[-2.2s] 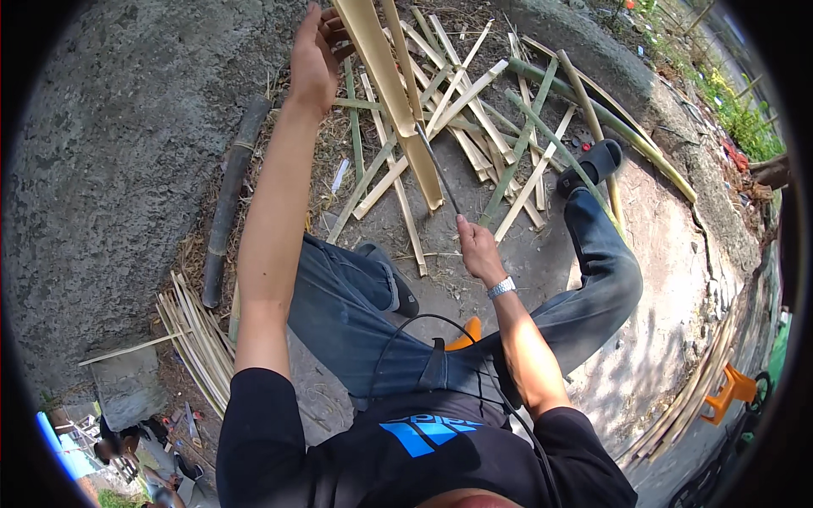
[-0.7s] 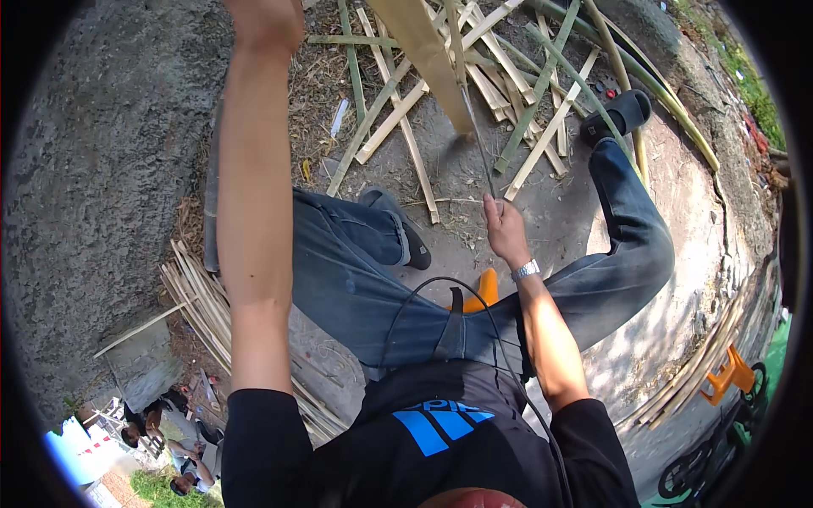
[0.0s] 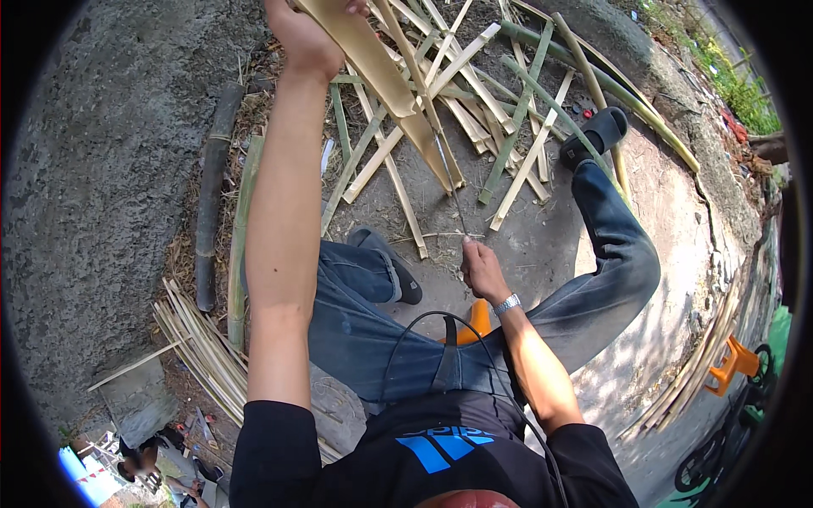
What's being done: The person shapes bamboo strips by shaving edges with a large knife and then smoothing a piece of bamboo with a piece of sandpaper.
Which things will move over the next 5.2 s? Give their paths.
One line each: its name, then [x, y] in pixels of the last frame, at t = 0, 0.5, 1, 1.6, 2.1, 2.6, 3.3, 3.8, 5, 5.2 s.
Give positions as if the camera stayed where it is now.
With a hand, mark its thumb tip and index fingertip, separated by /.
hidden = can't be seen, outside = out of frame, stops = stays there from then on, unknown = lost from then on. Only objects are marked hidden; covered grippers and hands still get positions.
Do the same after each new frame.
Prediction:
wide split bamboo section: [368, 57] [389, 67] [407, 76] [369, 66] [397, 72] [403, 78] [389, 49] [335, 29] [350, 35] [352, 36]
long thin bamboo strip: [403, 46] [425, 54] [445, 63] [404, 54] [419, 49] [439, 66] [411, 44] [348, 16] [360, 17] [362, 17]
large knife with wooden handle: [453, 193] [433, 200] [459, 192] [448, 204] [447, 208] [455, 182] [443, 193] [450, 191] [451, 186] [433, 204]
right hand: [464, 237]/[464, 261] [442, 253]/[453, 270] [466, 223]/[471, 252] [461, 233]/[468, 261] [456, 237]/[455, 270] [466, 220]/[468, 244] [446, 215]/[446, 246] [463, 217]/[469, 240] [461, 221]/[467, 244] [445, 231]/[453, 251]

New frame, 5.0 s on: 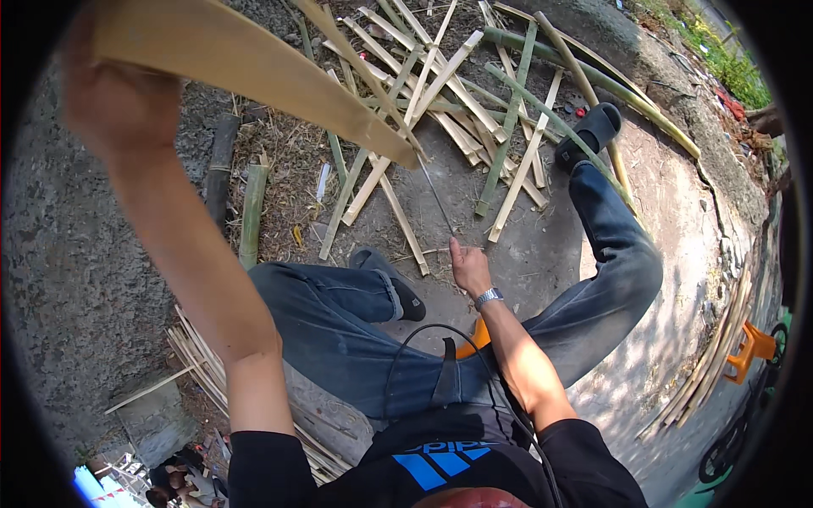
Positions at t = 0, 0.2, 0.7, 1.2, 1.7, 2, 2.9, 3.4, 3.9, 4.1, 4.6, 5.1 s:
wide split bamboo section: [308, 75] [310, 75] [293, 90] [270, 111] [263, 121] [279, 117] [261, 147] [260, 150] [258, 155] [258, 155] [262, 152] [267, 133]
long thin bamboo strip: [336, 44] [338, 43] [329, 74] [564, 142] stops
large knife with wooden handle: [438, 203] [424, 222] [416, 223] [419, 207] [485, 212] stops
right hand: [450, 238]/[459, 259] [437, 249]/[449, 267] [425, 245]/[430, 277] [435, 227]/[444, 257] [520, 256]/[528, 245] [697, 381]/[696, 376] outside outside outside outside outside outside

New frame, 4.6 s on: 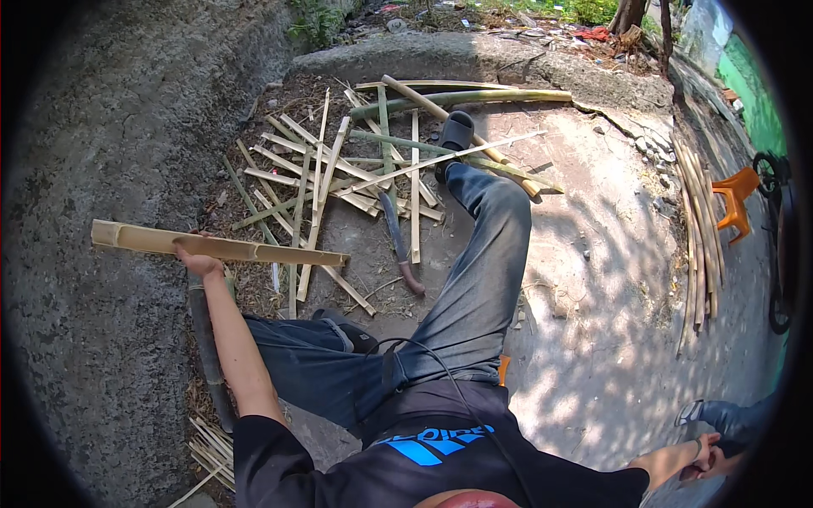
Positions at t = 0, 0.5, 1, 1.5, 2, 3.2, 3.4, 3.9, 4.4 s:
wide split bamboo section: [221, 249] [219, 230] [287, 216] stops
reddish-brown sandpaper roll: hidden hidden [372, 212] [306, 266] [309, 257] [280, 292] [281, 305] [305, 272] [326, 293]
left hand: [174, 242]/[193, 227] [176, 213]/[198, 206] [296, 205]/[302, 193] [294, 242]/[292, 238] [288, 238]/[286, 235] [260, 247]/[284, 273] [263, 259]/[282, 289] [284, 235]/[305, 256] [315, 263]/[312, 262]

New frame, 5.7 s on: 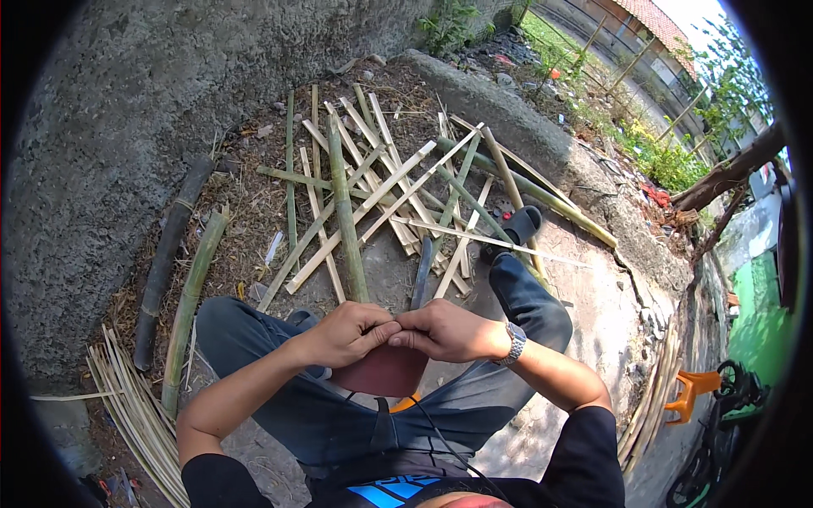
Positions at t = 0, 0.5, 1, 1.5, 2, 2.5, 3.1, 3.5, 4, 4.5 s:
large knife with wooden handle: [422, 277] [422, 277] [422, 277] [420, 287] [427, 292] [402, 301] [398, 291] [400, 297] [411, 332] [400, 285]
reddish-brown sandpaper roll: [384, 367] [401, 358] [388, 342] [352, 248] [396, 277] [400, 275] stops
left hand: [400, 327]/[389, 331] [410, 298]/[415, 326] [378, 284]/[392, 306] [366, 238]/[362, 233] [378, 266]/[367, 256] [383, 264]/[378, 263] [382, 266]/[378, 264] [380, 265]/[378, 263] [383, 263]/[379, 263] [382, 257]/[378, 255]
right hand: [394, 341]/[393, 331] [404, 329]/[434, 322] [391, 306]/[422, 295] [410, 278]/[426, 271] [414, 331]/[422, 332] [412, 330]/[412, 351] [413, 317]/[418, 340] [412, 319]/[420, 341] [428, 358]/[436, 375] [411, 315]/[415, 336]

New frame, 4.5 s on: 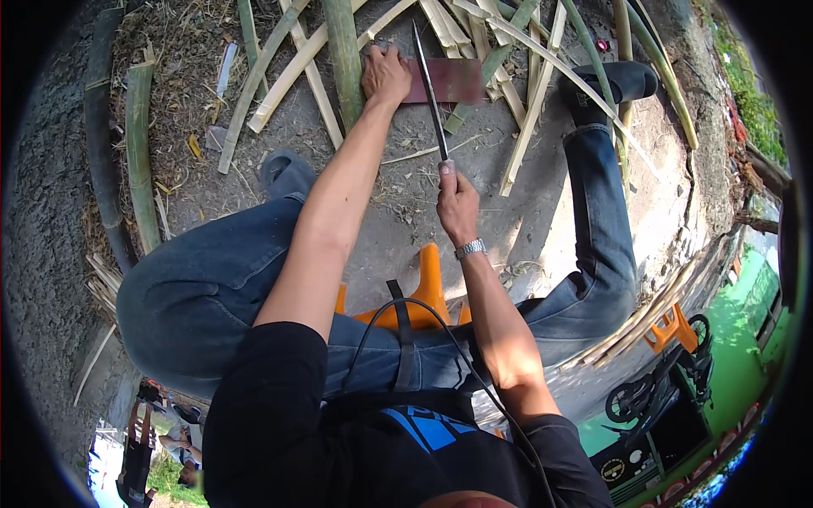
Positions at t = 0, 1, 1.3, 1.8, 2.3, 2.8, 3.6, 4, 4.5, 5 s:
large knife with wooden handle: [433, 108] [419, 118] [425, 117] [423, 141] [423, 142] [426, 135] [725, 329] [686, 337] [553, 282] [548, 236]
reddish-brown sandpaper roll: [437, 80] [438, 79] [444, 78] [441, 84] [438, 83] [445, 83] outside [603, 129] [546, 234] [565, 200]
left hand: [406, 57]/[399, 52] [406, 56]/[399, 52] [408, 55]/[401, 49] [406, 55]/[399, 51] [409, 57]/[403, 53] [408, 59]/[402, 55] outside [637, 118]/[627, 98] [556, 221]/[556, 215] [568, 179]/[566, 168]
right hand: [446, 165]/[447, 190] [418, 165]/[413, 183] [420, 163]/[415, 182] [422, 179]/[422, 202] [427, 183]/[428, 210] [421, 180]/[424, 209] [640, 381]/[621, 381] [642, 340]/[626, 337] [512, 303]/[498, 303] [524, 271]/[511, 275]

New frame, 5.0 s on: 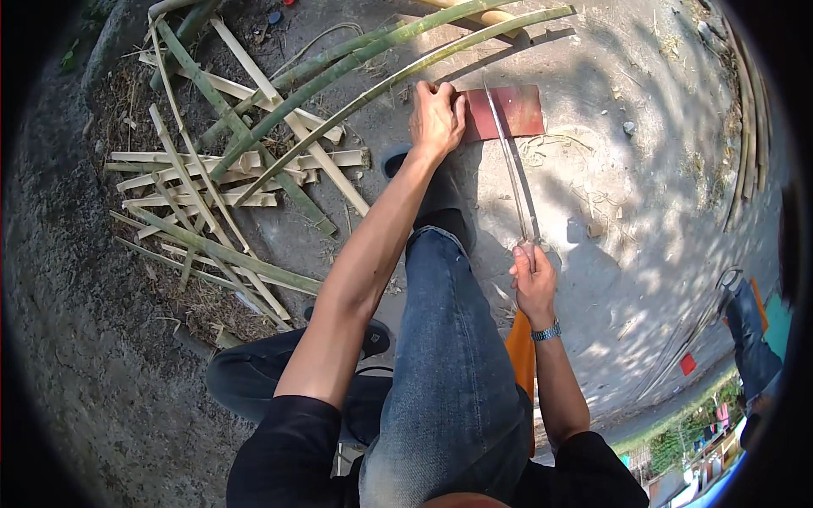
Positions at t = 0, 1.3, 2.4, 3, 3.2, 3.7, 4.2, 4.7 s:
large knife with wooden handle: [513, 178] [489, 184] [493, 180] [513, 152] [507, 156] [462, 143] [479, 184] [469, 197]
reddish-brown sandpaper roll: [495, 113] [501, 114] [506, 113] [497, 114] [498, 113] [431, 131] [426, 169] [423, 172]
left hand: [465, 96]/[452, 90] [464, 93]/[456, 89] [465, 98]/[458, 95] [467, 97]/[462, 90] [469, 97]/[466, 90] [406, 110]/[405, 105] [413, 152]/[410, 147] [413, 157]/[411, 151]
right hand: [519, 245]/[517, 256] [494, 244]/[497, 260] [494, 238]/[497, 259] [517, 227]/[505, 254] [517, 230]/[511, 253] [492, 230]/[493, 251] [536, 252]/[538, 278] [519, 245]/[517, 262]

